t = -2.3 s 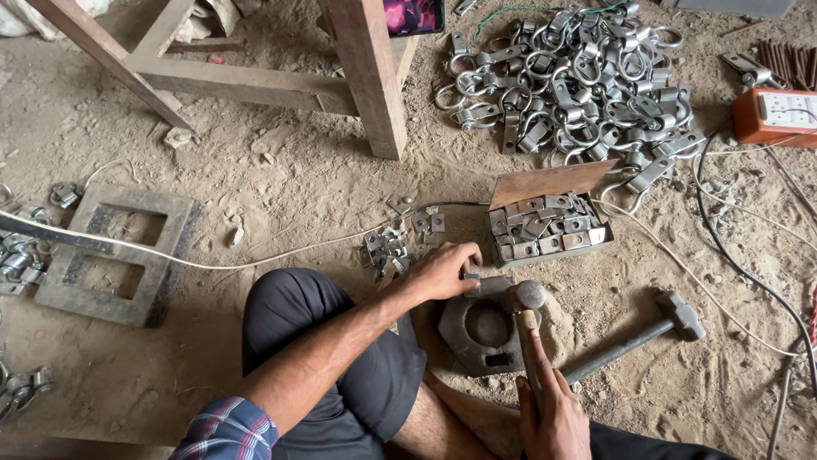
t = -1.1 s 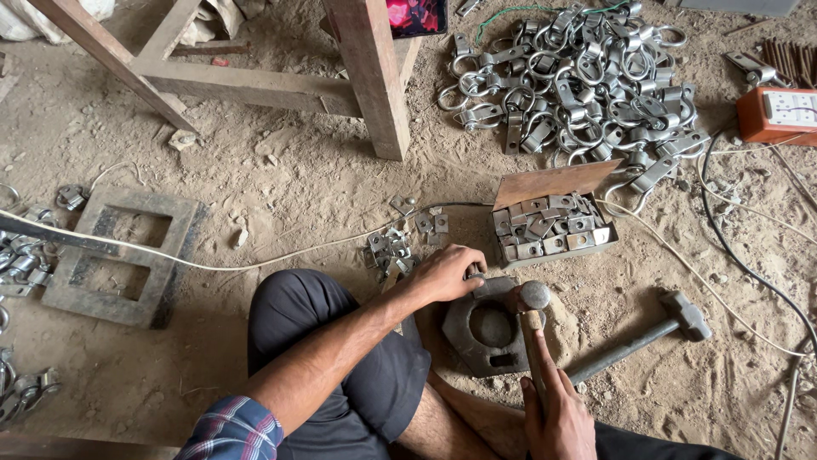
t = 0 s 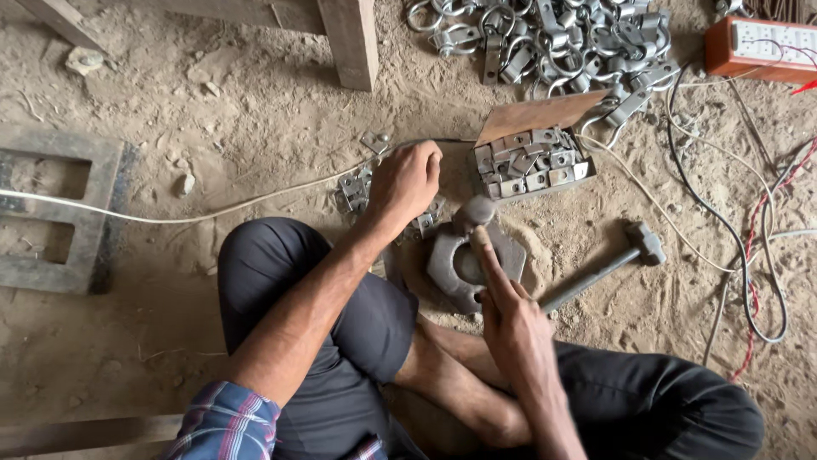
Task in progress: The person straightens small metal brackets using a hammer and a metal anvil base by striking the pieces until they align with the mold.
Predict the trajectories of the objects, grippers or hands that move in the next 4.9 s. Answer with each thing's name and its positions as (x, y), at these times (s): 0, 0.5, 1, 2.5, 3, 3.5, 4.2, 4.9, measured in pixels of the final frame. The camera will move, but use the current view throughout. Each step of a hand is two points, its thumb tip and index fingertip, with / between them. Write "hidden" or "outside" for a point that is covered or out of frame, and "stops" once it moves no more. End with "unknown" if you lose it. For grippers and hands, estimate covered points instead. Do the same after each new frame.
wooden-handled ball-peen hammer: (484, 243) (507, 258) (512, 270) (507, 272) (509, 272) (513, 274) stops
left hand: (435, 156)/(434, 159) (452, 219)/(451, 207) (459, 227)/(452, 211) (466, 212)/(459, 210) (469, 213)/(460, 210) (470, 211)/(461, 210) (470, 214)/(459, 211) (466, 222)/(464, 210)
right hand: (483, 295)/(489, 240) (502, 310)/(513, 257) (508, 326)/(523, 273) (492, 333)/(523, 288) (505, 325)/(533, 276) (509, 321)/(536, 273) stops

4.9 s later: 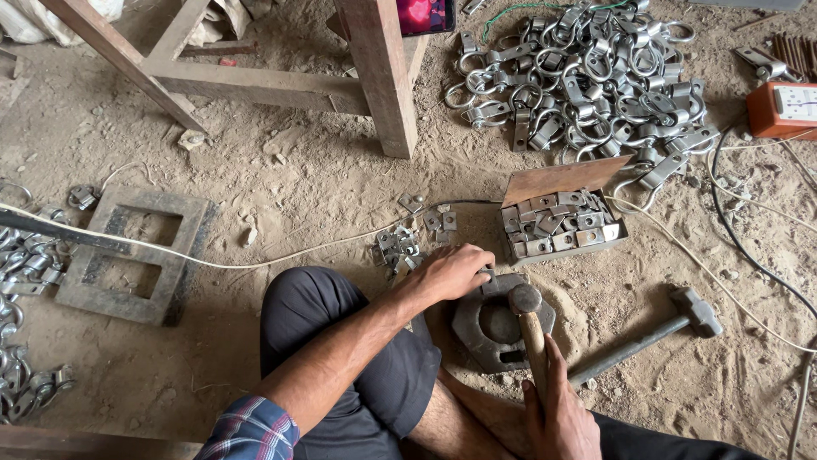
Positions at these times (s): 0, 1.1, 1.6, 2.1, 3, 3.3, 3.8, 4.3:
wooden-handled ball-peen hammer: (531, 330) (533, 331) (532, 331) (526, 333) (529, 332) (531, 333) (540, 330) (529, 291)
left hand: (489, 279)/(488, 267) (493, 296)/(490, 270) (470, 258)/(489, 255) (466, 255)/(480, 248) (496, 238)/(463, 211) (484, 220)/(459, 218) (480, 219)/(457, 242) (448, 195)/(438, 226)
right hand: (527, 384)/(553, 332) (526, 383)/(556, 333) (525, 382)/(554, 333) (522, 387)/(549, 334) (524, 385)/(550, 333) (526, 386)/(558, 330) (533, 385)/(551, 331) (521, 343)/(539, 297)

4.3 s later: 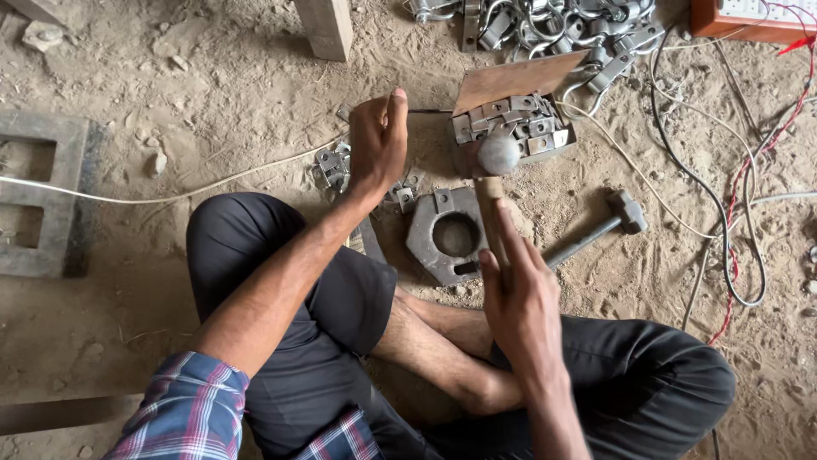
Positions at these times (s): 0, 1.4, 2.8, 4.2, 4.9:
wooden-handled ball-peen hammer: (493, 201) (511, 237) (508, 239) (469, 212) (497, 246)
small metal bracket with hole: (443, 201) (447, 197) (447, 203) (443, 186) (477, 125)
left hand: (396, 96)/(385, 136) (448, 195)/(440, 185) (445, 185)/(437, 181) (443, 181)/(440, 175) (471, 129)/(474, 112)
right hand: (485, 254)/(503, 206) (499, 289)/(519, 233) (497, 290)/(517, 237) (472, 262)/(479, 214) (487, 300)/(505, 244)

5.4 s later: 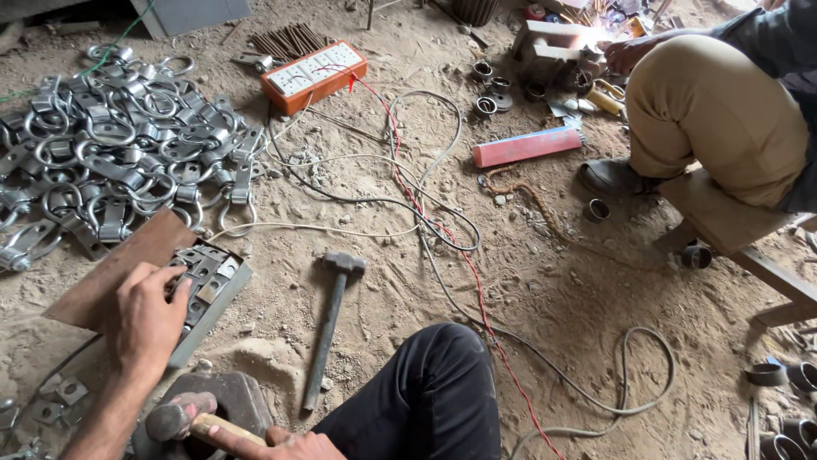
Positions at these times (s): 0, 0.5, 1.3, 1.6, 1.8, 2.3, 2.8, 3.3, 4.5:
wooden-handled ball-peen hammer: (214, 432) (215, 422) (241, 423) (252, 418) (253, 417) (251, 421) (227, 431) (219, 423) (259, 392)
small metal bracket with hole: hidden hidden hidden hidden hidden (109, 376) (202, 406) (209, 400) (178, 402)
left hand: (190, 281)/(181, 270) (214, 307)/(199, 258) (114, 383)/(93, 386) (111, 380)/(107, 386) (106, 380)/(101, 386) (84, 368)/(80, 369) (189, 397)/(186, 390) (157, 385)/(165, 372) (206, 400)/(188, 386)
right hand: (260, 455)/(215, 431) outside/(219, 424) outside/(246, 418) outside/(256, 410) outside/(255, 412) outside/(253, 411) outside/(232, 421) outside/(228, 416) (280, 435)/(266, 389)

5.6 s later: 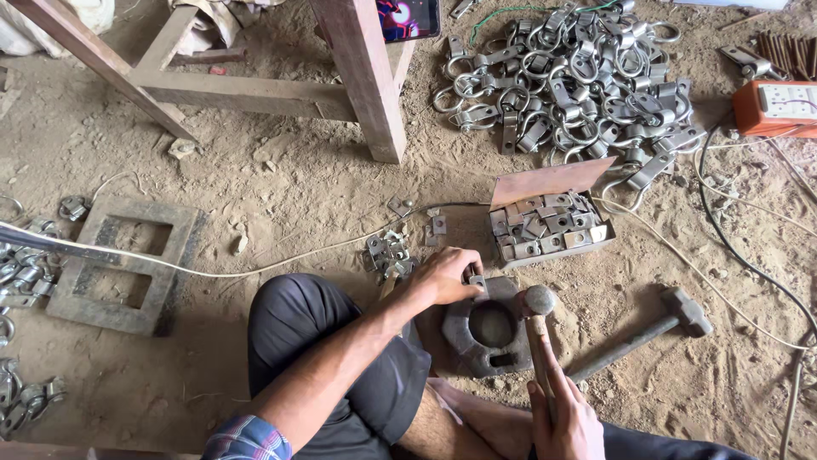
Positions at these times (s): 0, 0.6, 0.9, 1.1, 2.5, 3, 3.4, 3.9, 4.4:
wooden-handled ball-peen hammer: (537, 332) (536, 331) (535, 331) (536, 331) (531, 305) (485, 294) (528, 313) (541, 322) (539, 322)
left hand: (480, 294)/(478, 273) (480, 305)/(472, 276) (479, 307)/(473, 278) (481, 309)/(467, 279) (445, 239)/(445, 240) (445, 240)/(450, 235) (464, 257)/(461, 259) (469, 250)/(466, 246) (468, 251)/(466, 249)
right hand: (531, 383)/(547, 337) (530, 383)/(545, 334) (529, 383)/(546, 336) (530, 382)/(546, 335) (523, 358)/(539, 311) (490, 346)/(495, 292) (525, 366)/(536, 314) (531, 376)/(546, 324) (531, 377)/(550, 323)

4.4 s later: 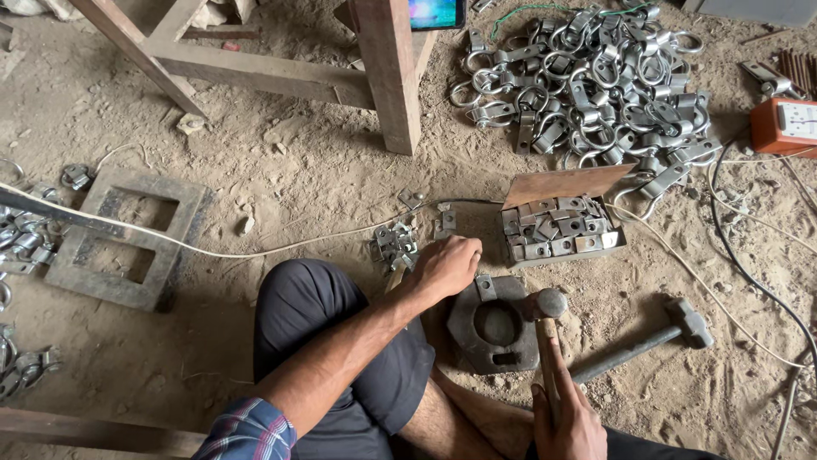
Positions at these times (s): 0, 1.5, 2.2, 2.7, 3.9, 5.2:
left hand: (477, 257)/(474, 255) (484, 267)/(476, 254) (485, 287)/(481, 270) stops

